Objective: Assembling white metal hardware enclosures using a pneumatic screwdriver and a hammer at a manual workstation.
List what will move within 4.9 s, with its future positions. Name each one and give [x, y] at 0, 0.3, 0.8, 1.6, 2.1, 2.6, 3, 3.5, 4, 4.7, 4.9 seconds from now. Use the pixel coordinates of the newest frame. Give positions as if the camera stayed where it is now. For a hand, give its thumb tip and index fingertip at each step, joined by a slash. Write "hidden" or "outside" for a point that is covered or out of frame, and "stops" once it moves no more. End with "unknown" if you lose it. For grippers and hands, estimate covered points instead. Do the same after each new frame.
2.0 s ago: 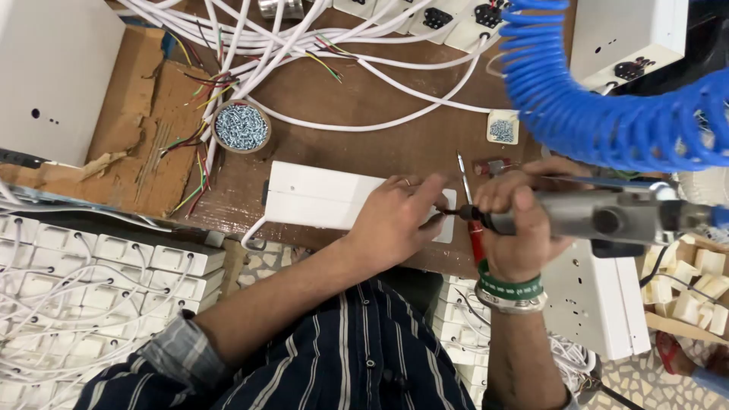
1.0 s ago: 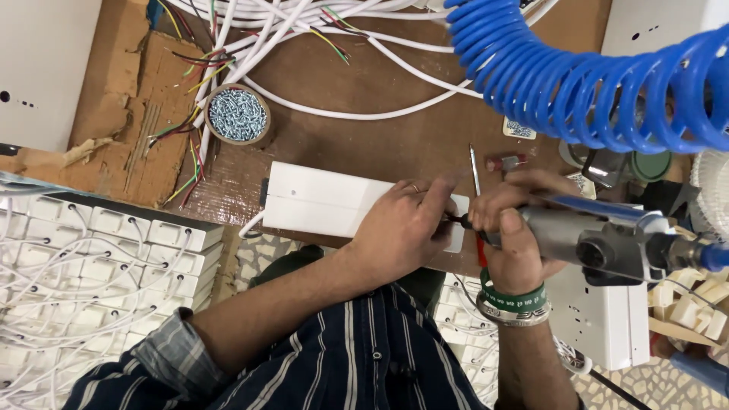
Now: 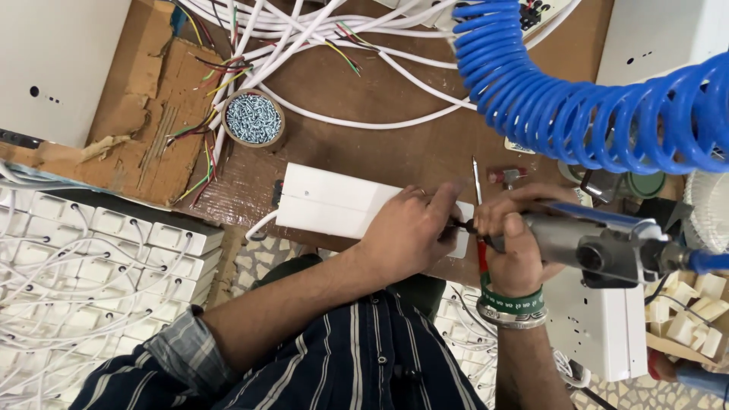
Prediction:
white metal enclosure with cable: [372, 208] [373, 208] [371, 208] [375, 211] [362, 235] [361, 255] [364, 259] [369, 222] [367, 220] [371, 224] [372, 228]
pneumatic screwdriver with blue coiled hose: [575, 244] [577, 246] [570, 244] [573, 256] [504, 201] [461, 217] [476, 243] stops
red-headed hammer: [508, 178] [508, 178] [508, 178] [508, 178] [508, 178] [508, 178] [508, 178] [508, 178] [508, 178] [504, 211] [554, 217]
left hand: [446, 234]/[453, 190] [448, 234]/[453, 192] [444, 234]/[458, 183] [452, 242]/[456, 195] [332, 267]/[325, 197] [291, 256]/[296, 253] [282, 226]/[271, 222] [295, 257]/[275, 174] [298, 243]/[289, 157] [335, 233]/[315, 180] [336, 255]/[312, 206]
right hand: [508, 219]/[521, 191] [509, 221]/[521, 208] [502, 222]/[515, 211] [511, 216]/[534, 191] [479, 199]/[511, 190] [455, 205]/[444, 215] [428, 227]/[413, 231] [415, 262]/[445, 192] [421, 256]/[455, 201] [499, 237]/[511, 236] [512, 247]/[539, 241]

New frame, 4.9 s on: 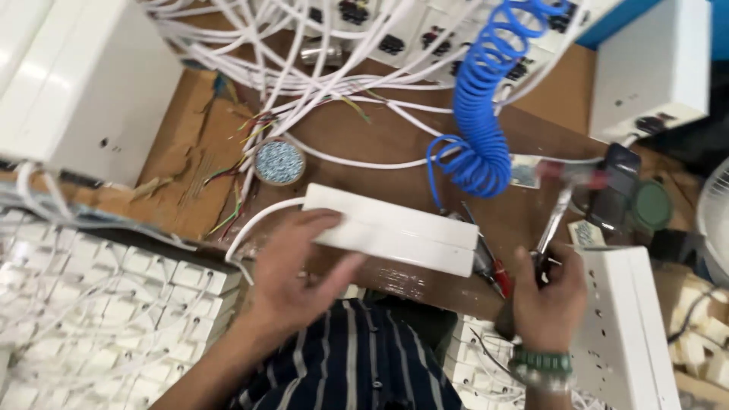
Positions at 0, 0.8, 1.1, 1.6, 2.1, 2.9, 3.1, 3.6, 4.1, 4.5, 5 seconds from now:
white metal enclosure with cable: [390, 230] [369, 227] [368, 223] [366, 225] [391, 224] [394, 224] [392, 229] [383, 225] [379, 222] [391, 221] [385, 229]
red-headed hammer: [555, 222] [219, 265] [243, 258] [256, 236] [454, 322] [458, 293] [500, 292] [224, 267] [250, 262] [249, 242] [508, 221]
left hand: [361, 257]/[339, 214] [243, 310]/[244, 299] [265, 298]/[270, 288] [294, 284]/[263, 259] [402, 265]/[413, 184] [413, 264]/[413, 201] [418, 297]/[412, 251] [236, 308]/[249, 323] [245, 292]/[274, 324] [263, 284]/[283, 307] [447, 295]/[445, 254]
right hand: [520, 253]/[544, 245] [313, 247]/[329, 183] [309, 244]/[326, 180] [309, 272]/[317, 213] [434, 332]/[432, 335] [433, 291]/[428, 304] [472, 267]/[439, 300] [292, 248]/[311, 183] [289, 245]/[306, 181] [299, 251]/[317, 184] [491, 277]/[507, 261]

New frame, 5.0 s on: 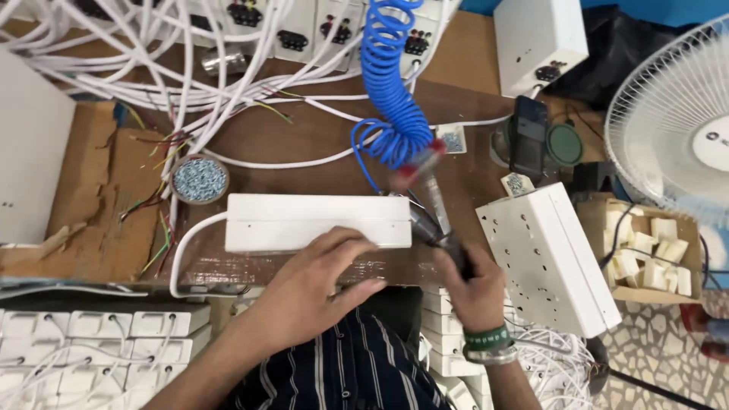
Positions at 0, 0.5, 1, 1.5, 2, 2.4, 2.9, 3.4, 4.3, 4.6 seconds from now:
white metal enclosure with cable: [319, 222] [319, 222] [319, 222] [319, 222] [319, 222] [319, 222] [319, 222] [310, 238] [306, 245] [298, 248]
pneumatic screwdriver with blue coiled hose: [424, 223] [417, 220] [457, 209] [497, 239] [408, 229] [360, 222] [342, 211] [284, 196] [293, 209] [299, 223]
red-headed hammer: [436, 205] [452, 203] stops
left hand: [377, 288]/[372, 248] [294, 266]/[291, 253] [201, 202]/[206, 197] [193, 192]/[196, 181] [230, 280]/[239, 276] [237, 307]/[241, 297] [240, 308]/[239, 292] [225, 263]/[217, 253] [226, 265]/[216, 255] [222, 268]/[210, 256]
right hand: [431, 261]/[444, 243] [418, 243]/[433, 210] [436, 232]/[446, 216] [512, 232]/[479, 226] [378, 237]/[375, 196] [309, 231]/[300, 181] [278, 232]/[274, 199] [197, 227]/[198, 192] [206, 240]/[209, 213] [205, 248]/[207, 208]

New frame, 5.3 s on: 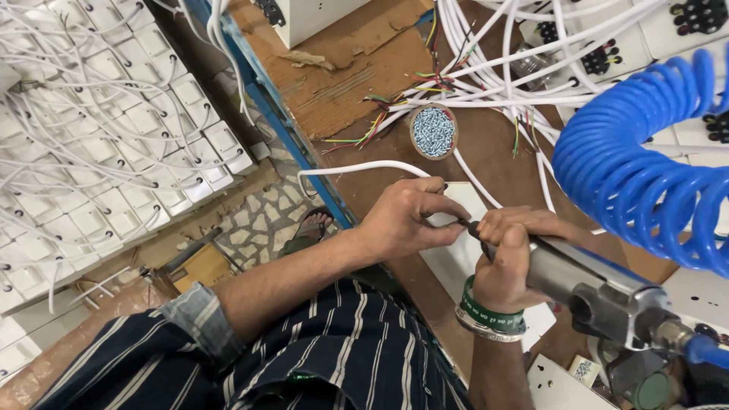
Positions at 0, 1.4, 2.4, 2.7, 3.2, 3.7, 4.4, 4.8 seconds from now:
white metal enclosure with cable: [481, 268] [510, 285] [510, 285] [510, 285] [510, 285] [510, 285] [522, 294] [494, 288]
pneumatic screwdriver with blue coiled hose: [587, 287] [559, 403] outside outside outside outside outside outside
left hand: [457, 230]/[463, 216] [491, 331]/[497, 333] [565, 395]/[577, 388] [554, 382]/[565, 365] [555, 378]/[577, 363] [561, 384]/[592, 368] [568, 391]/[619, 350] [529, 381]/[553, 328]
right hand: [514, 228]/[535, 221] outside/[625, 399] outside outside outside outside outside outside

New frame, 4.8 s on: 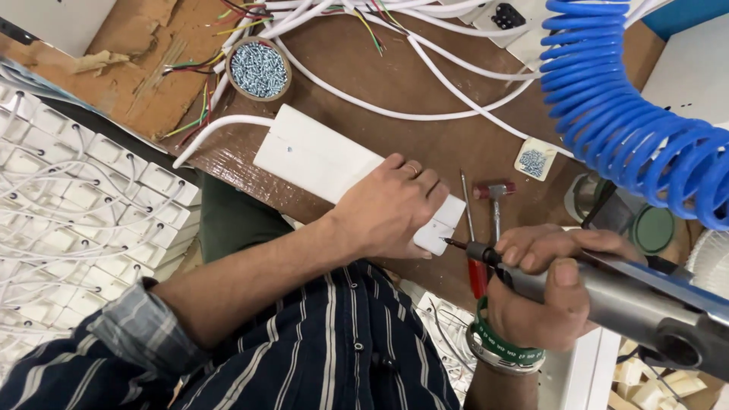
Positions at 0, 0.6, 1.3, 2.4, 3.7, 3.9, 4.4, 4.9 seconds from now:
white metal enclosure with cable: [360, 179] [356, 180] [378, 182] [378, 182] [378, 182] [378, 182] [398, 185] [398, 178]
pneumatic screwdriver with blue coiled hose: [615, 302] [629, 303] [578, 217] [446, 201] stops
left hand: [427, 258]/[433, 188] [431, 258]/[447, 216] [369, 266]/[374, 256] [171, 78]/[154, 84] [198, 56]/[190, 53] [259, 73]/[248, 68] [361, 140]/[343, 120] [357, 108]/[338, 104]
right hand: [569, 270]/[595, 240] [586, 271]/[609, 239] [538, 219]/[553, 218] [446, 248]/[474, 238] [458, 242]/[476, 230] [457, 242]/[475, 230] [458, 243]/[474, 231] [485, 221]/[512, 203]

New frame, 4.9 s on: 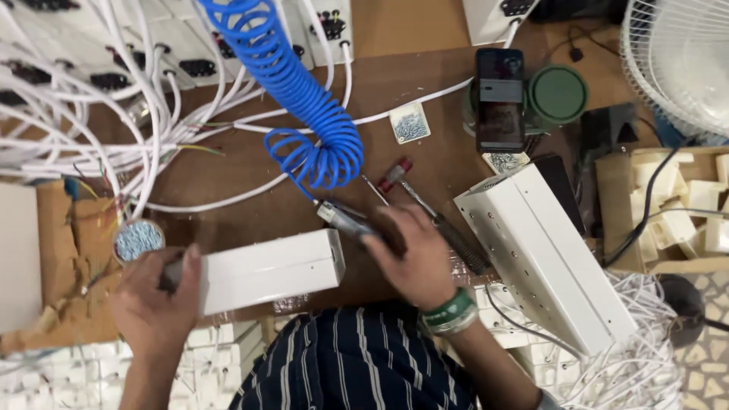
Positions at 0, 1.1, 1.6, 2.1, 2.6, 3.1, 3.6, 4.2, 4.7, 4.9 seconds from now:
white metal enclosure with cable: [255, 273] [253, 277] [260, 269] [268, 265] [270, 265] [267, 266] [275, 263] [306, 252] stops
pneumatic screwdriver with blue coiled hose: [347, 222] [347, 222] [347, 222] [347, 222] [347, 222] [347, 222] [347, 222] [353, 208] [395, 213] [383, 259]
red-headed hammer: [424, 205] [412, 203] [467, 250] [385, 297] [390, 308] [407, 296] [428, 185] [449, 176] stops
left hand: [194, 248]/[183, 254] [173, 285]/[160, 265] [293, 311]/[260, 250] [294, 307]/[264, 249] [290, 311]/[263, 252] [285, 315]/[255, 257] [295, 313]/[265, 250] [187, 334]/[139, 320] [117, 322]/[112, 314] [132, 311]/[135, 302]
right hand: [371, 241]/[383, 208] [382, 214]/[385, 198] [412, 271]/[410, 281] [349, 310]/[345, 332] [348, 316]/[343, 337] [364, 303]/[369, 298] [404, 225]/[407, 201] [379, 237]/[375, 210] [439, 193]/[397, 196] [432, 216]/[383, 239]

